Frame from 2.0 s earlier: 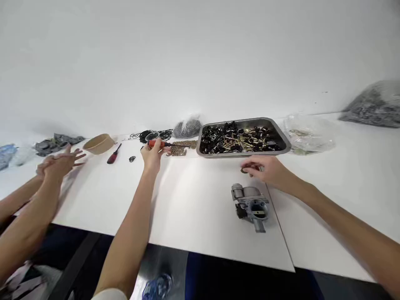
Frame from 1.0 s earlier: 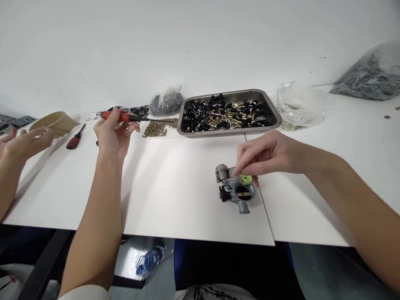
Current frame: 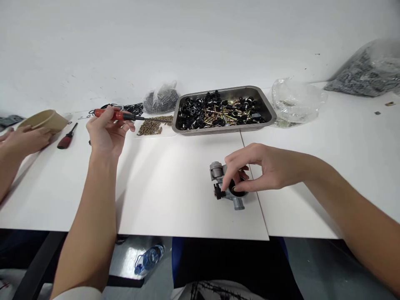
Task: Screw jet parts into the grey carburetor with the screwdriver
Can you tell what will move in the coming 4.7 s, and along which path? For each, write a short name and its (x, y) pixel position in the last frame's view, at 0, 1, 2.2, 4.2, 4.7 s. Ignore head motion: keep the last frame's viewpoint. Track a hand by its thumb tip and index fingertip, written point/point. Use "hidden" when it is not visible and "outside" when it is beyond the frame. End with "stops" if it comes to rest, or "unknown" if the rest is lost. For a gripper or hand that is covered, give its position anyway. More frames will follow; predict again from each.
red-handled screwdriver: (121, 115) (164, 128) (172, 130) hidden hidden
left hand: (113, 107)/(119, 113) (153, 113)/(160, 120) (163, 117)/(169, 124) unknown
right hand: (237, 190)/(223, 191) (216, 157)/(213, 151) (218, 160)/(219, 158) (242, 209)/(214, 191) (239, 209)/(210, 190)

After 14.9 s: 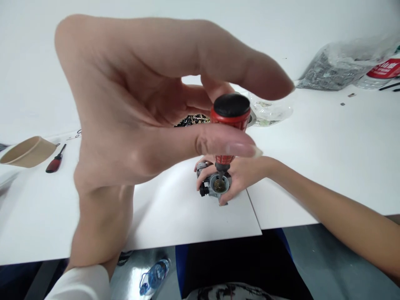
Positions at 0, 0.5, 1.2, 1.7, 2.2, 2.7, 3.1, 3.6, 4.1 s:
red-handled screwdriver: hidden hidden hidden (210, 133) (212, 134) hidden hidden (227, 131) (233, 159)

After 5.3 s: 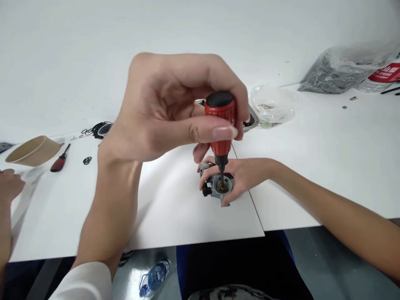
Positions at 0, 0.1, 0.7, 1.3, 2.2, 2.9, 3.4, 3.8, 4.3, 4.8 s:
red-handled screwdriver: (221, 137) (222, 136) (229, 138) hidden (178, 142) (181, 146) (184, 147) (192, 146) (206, 146) (205, 148)
grey carburetor: (217, 183) (217, 183) (217, 183) (215, 174) (223, 161) (377, 123) (375, 124) (387, 122) stops
round brass plate: (223, 186) (223, 186) (223, 186) (221, 174) (228, 156) hidden hidden hidden hidden hidden
left hand: (239, 132)/(249, 118) (243, 119)/(249, 111) (256, 138)/(265, 122) (201, 53)/(211, 29) (173, 131)/(175, 132) (173, 130)/(174, 133) (176, 132)/(176, 134) (180, 132)/(180, 135) (198, 152)/(196, 148) (198, 159)/(200, 155)
right hand: (225, 207)/(202, 190) (225, 207)/(202, 190) (225, 208)/(201, 190) (222, 193)/(201, 179) (228, 168)/(222, 158) (383, 123)/(382, 112) (367, 119)/(368, 106) (271, 98)/(266, 89) (218, 108)/(214, 103) (215, 114)/(212, 111)

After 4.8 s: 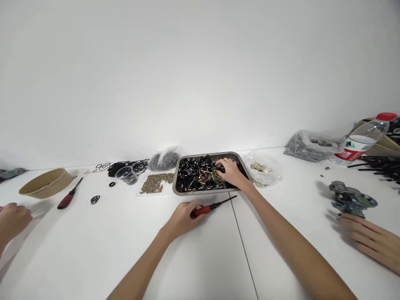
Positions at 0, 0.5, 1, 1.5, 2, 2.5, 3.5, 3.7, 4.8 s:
red-handled screwdriver: (211, 207) (211, 206) (213, 203) (218, 215) stops
brass shaft with black lever: hidden hidden hidden (220, 165) (220, 174) (200, 184) (193, 193) stops
left hand: (203, 214)/(205, 209) (202, 213)/(202, 210) (203, 211)/(202, 209) (197, 195)/(198, 197) (193, 195)/(196, 194) (197, 196)/(196, 183) (197, 196)/(196, 192) stops
right hand: (219, 170)/(217, 166) (224, 168)/(217, 163) (224, 172)/(218, 166) (225, 167)/(219, 164) (223, 176)/(220, 175) (206, 185)/(201, 177) (248, 150)/(245, 148) (263, 147)/(261, 149) (223, 178)/(219, 176)

